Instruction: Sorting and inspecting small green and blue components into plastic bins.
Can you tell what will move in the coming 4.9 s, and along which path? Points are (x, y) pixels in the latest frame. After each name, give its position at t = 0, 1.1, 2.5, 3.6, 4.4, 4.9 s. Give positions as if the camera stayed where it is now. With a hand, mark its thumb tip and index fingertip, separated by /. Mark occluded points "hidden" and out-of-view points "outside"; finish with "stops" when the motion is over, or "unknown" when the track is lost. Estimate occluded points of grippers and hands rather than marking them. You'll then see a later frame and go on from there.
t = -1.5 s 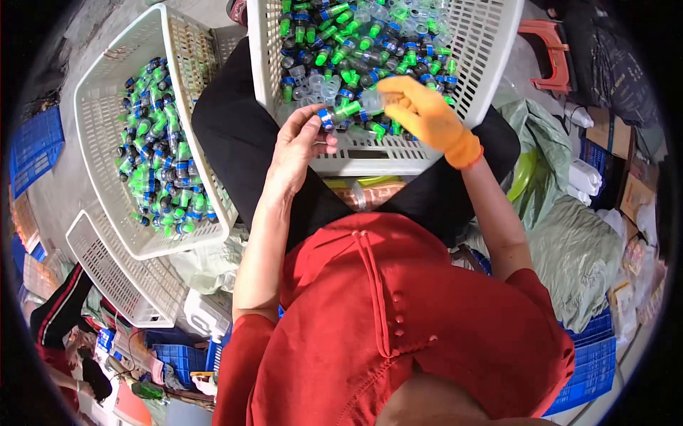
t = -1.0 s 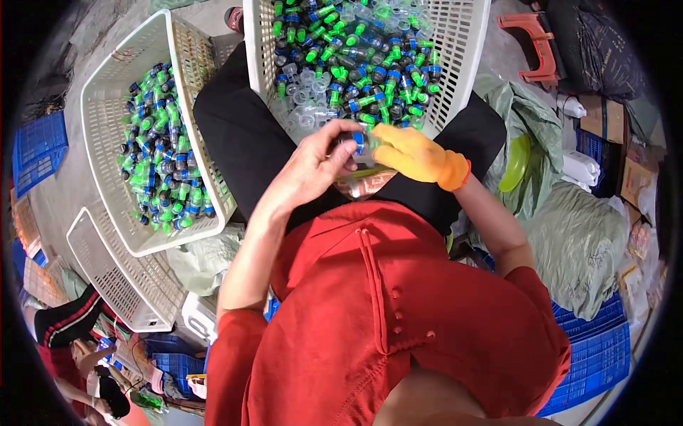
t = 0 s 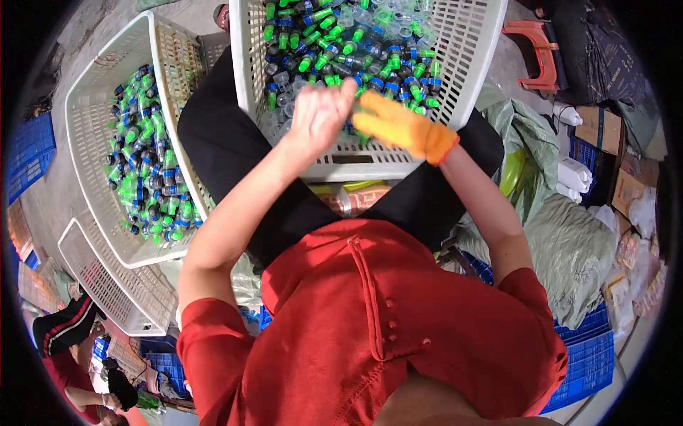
small dark bottle with green tip: hidden (321, 66) (303, 176) hidden hidden hidden
clear plastic cap: hidden (330, 67) (304, 179) hidden hidden hidden
small dark bottle with green tip: hidden hidden hidden (348, 83) (364, 168) (370, 161)
clear plastic cap: hidden hidden hidden (380, 91) (374, 167) hidden
left hand: (347, 104)/(349, 94) (312, 71)/(304, 64) (320, 161)/(321, 148) (342, 80)/(336, 72) (353, 163)/(348, 159) (347, 143)/(338, 134)
right hand: (359, 123)/(358, 118) (380, 135)/(380, 113) (321, 180)/(309, 145) (377, 107)/(376, 73) (364, 187)/(359, 154) (352, 158)/(346, 132)

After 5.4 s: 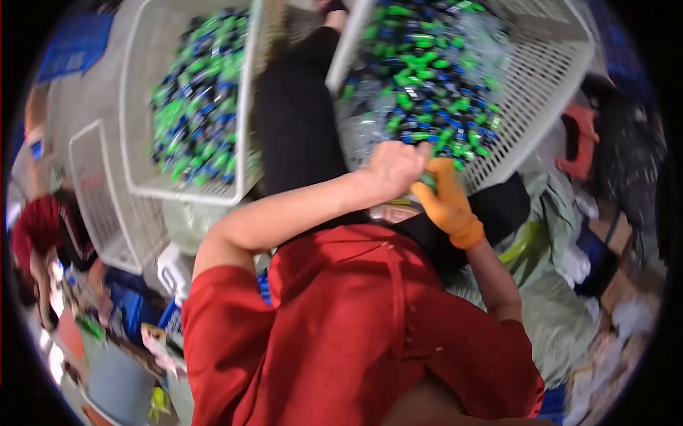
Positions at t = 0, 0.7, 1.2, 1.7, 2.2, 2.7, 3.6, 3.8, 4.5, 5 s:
small dark bottle with green tip: (425, 178) (391, 75) (361, 93) (388, 111) (386, 119) (359, 152) hidden hidden hidden hidden
clear plastic cap: hidden (390, 69) (359, 88) (390, 102) (388, 110) (357, 155) hidden hidden hidden hidden
small dark bottle with green tip: hidden (427, 95) (407, 106) (425, 134) (424, 151) (389, 136) hidden hidden hidden hidden
clear plastic cap: hidden hidden hidden (437, 138) (434, 158) hidden hidden hidden hidden hidden
small dark bottle with green tip: hidden hidden hidden hidden hidden hidden (430, 86) (424, 115) (401, 198) (423, 141)
clear plastic cap: hidden hidden hidden hidden hidden hidden (485, 104) (444, 124) (412, 202) (431, 147)
left hand: (415, 162)/(414, 155) (414, 90)/(415, 81) (390, 101)/(393, 94) (413, 127)/(415, 124) (412, 137)/(413, 133) (390, 141)/(391, 130) (430, 92)/(435, 78) (417, 99)/(414, 98) (404, 200)/(397, 189) (407, 132)/(406, 123)
right hand: (421, 192)/(424, 172) (462, 65)/(465, 54) (453, 59)/(458, 47) (431, 146)/(440, 114) (423, 172)/(440, 138) (393, 164)/(389, 147) (491, 107)/(486, 95) (456, 132)/(457, 115) (408, 213)/(413, 188) (425, 152)/(429, 138)

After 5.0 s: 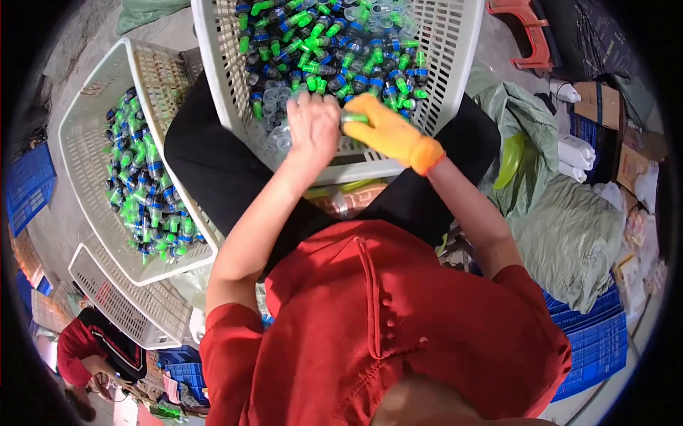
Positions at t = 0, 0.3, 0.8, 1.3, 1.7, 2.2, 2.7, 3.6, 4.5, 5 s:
small dark bottle with green tip: (347, 118) (333, 103) (293, 91) (268, 116) (292, 129) (290, 168) (279, 240) (156, 212) hidden hidden
clear plastic cap: (357, 119) (340, 101) (289, 84) (262, 111) (288, 121) (288, 159) (284, 244) hidden hidden hidden
small dark bottle with green tip: hidden hidden (338, 82) (323, 102) (342, 137) (341, 166) (294, 200) hidden hidden hidden
clear plastic cap: hidden hidden hidden (380, 32) (355, 135) (355, 164) hidden hidden hidden hidden
small dark bottle with green tip: hidden hidden hidden hidden hidden hidden hidden hidden (324, 116) (356, 175)
clear plastic cap: hidden hidden hidden hidden hidden hidden hidden hidden (372, 116) (368, 176)
left hand: (328, 117)/(323, 109) (316, 104)/(313, 95) (323, 94)/(322, 81) (304, 114)/(308, 98) (326, 137)/(330, 132) (321, 168)/(324, 161) (300, 211)/(296, 191) (166, 207)/(129, 192) (311, 110)/(310, 103) (355, 175)/(353, 166)
right hand: (351, 129)/(352, 111) (400, 35)/(403, 23) (384, 21)/(381, 7) (383, 42)/(383, 27) (360, 144)/(350, 119) (346, 181)/(344, 150) (320, 217)/(303, 197) (396, 47)/(396, 33) (380, 122)/(369, 98) (367, 188)/(353, 161)

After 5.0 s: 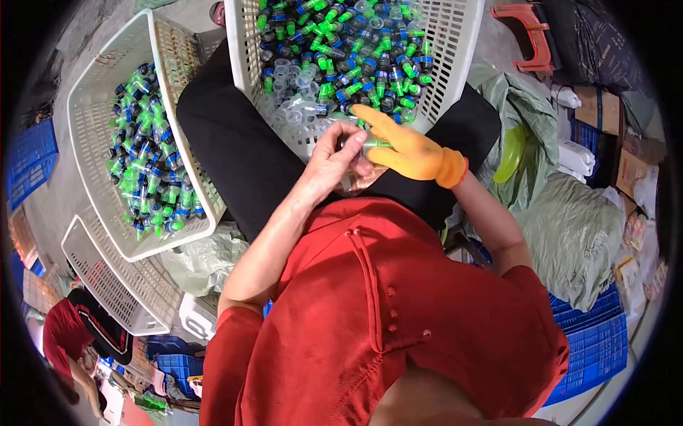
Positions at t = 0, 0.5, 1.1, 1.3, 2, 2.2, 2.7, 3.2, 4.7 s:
small dark bottle with green tip: (363, 143) (359, 123) (357, 109) (327, 80) (311, 147) (309, 150) (295, 157) (160, 147) hidden
clear plastic cap: (375, 144) (369, 124) (364, 108) (326, 75) (311, 140) (308, 143) (293, 150) hidden hidden
small dark bottle with green tip: hidden hidden hidden (346, 76) (351, 151) (348, 163) (341, 160) hidden hidden
clear plastic cap: hidden hidden hidden hidden (362, 148) (358, 161) (352, 160) hidden hidden
left hand: (362, 142)/(359, 136) (359, 154)/(353, 144) (348, 103)/(347, 99) (357, 86)/(351, 81) (337, 149)/(336, 153) (335, 156)/(334, 159) (329, 164)/(325, 155) (182, 133)/(152, 126) (353, 171)/(341, 136)
right hand: (373, 156)/(360, 128) (364, 159)/(365, 144) (415, 22)/(415, 18) (411, 26)/(409, 25) (371, 149)/(363, 132) (364, 165)/(355, 147) (342, 174)/(344, 151) (317, 118)/(314, 98) (362, 165)/(362, 145)

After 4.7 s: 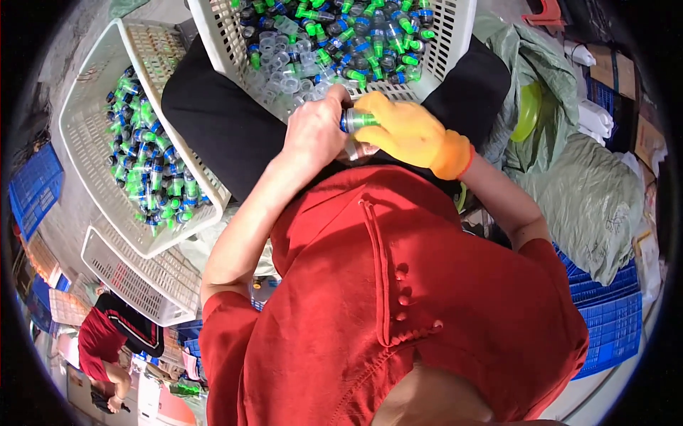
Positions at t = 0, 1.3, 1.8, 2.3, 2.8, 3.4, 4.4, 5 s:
small dark bottle with green tip: (353, 120) (282, 106) (303, 141) (249, 220) hidden hidden hidden hidden
clear plastic cap: (365, 120) (280, 100) (304, 134) (253, 224) hidden hidden hidden hidden
small dark bottle with green tip: hidden (324, 103) (337, 136) (267, 167) hidden hidden hidden hidden
clear plastic cap: hidden (341, 98) (348, 137) (287, 161) hidden hidden hidden hidden
left hand: (356, 140)/(338, 104) (306, 116)/(315, 91) (314, 140)/(316, 119) (260, 175)/(255, 149) (349, 60)/(357, 39) (310, 90)/(292, 89) (363, 124)/(352, 119) (366, 128)/(362, 113)
right hand: (364, 133)/(362, 111) (353, 99)/(340, 78) (333, 152)/(333, 125) (303, 166)/(290, 152) (368, 63)/(373, 52) (344, 65)/(341, 54) (383, 151)/(367, 130) (376, 144)/(372, 135)

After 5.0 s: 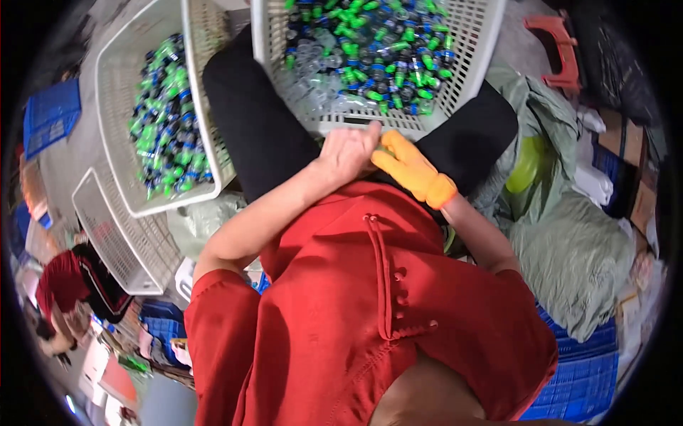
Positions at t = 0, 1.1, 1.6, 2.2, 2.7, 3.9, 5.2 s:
small dark bottle with green tip: hidden (309, 105) (348, 109) (281, 161) hidden hidden hidden
clear plastic cap: hidden (306, 99) (351, 102) (283, 166) hidden hidden hidden
small dark bottle with green tip: hidden (346, 107) (376, 122) (305, 128) hidden hidden hidden
clear plastic cap: hidden (376, 103) (385, 127) (324, 137) hidden hidden hidden
small dark bottle with green tip: hidden hidden hidden hidden hidden (366, 134) (379, 62)
clear plastic cap: hidden hidden hidden hidden hidden (376, 136) (386, 61)
left hand: (371, 145)/(371, 131) (335, 109)/(339, 105) (366, 111)/(363, 106) (309, 123)/(303, 107) (278, 71)/(270, 55) (364, 134)/(371, 123) (377, 64)/(370, 49)
right hand: (377, 160)/(376, 153) (381, 115)/(371, 87) (372, 136)/(372, 99) (327, 123)/(312, 134) (343, 67)/(343, 54) (377, 136)/(377, 112) (400, 24)/(400, 16)

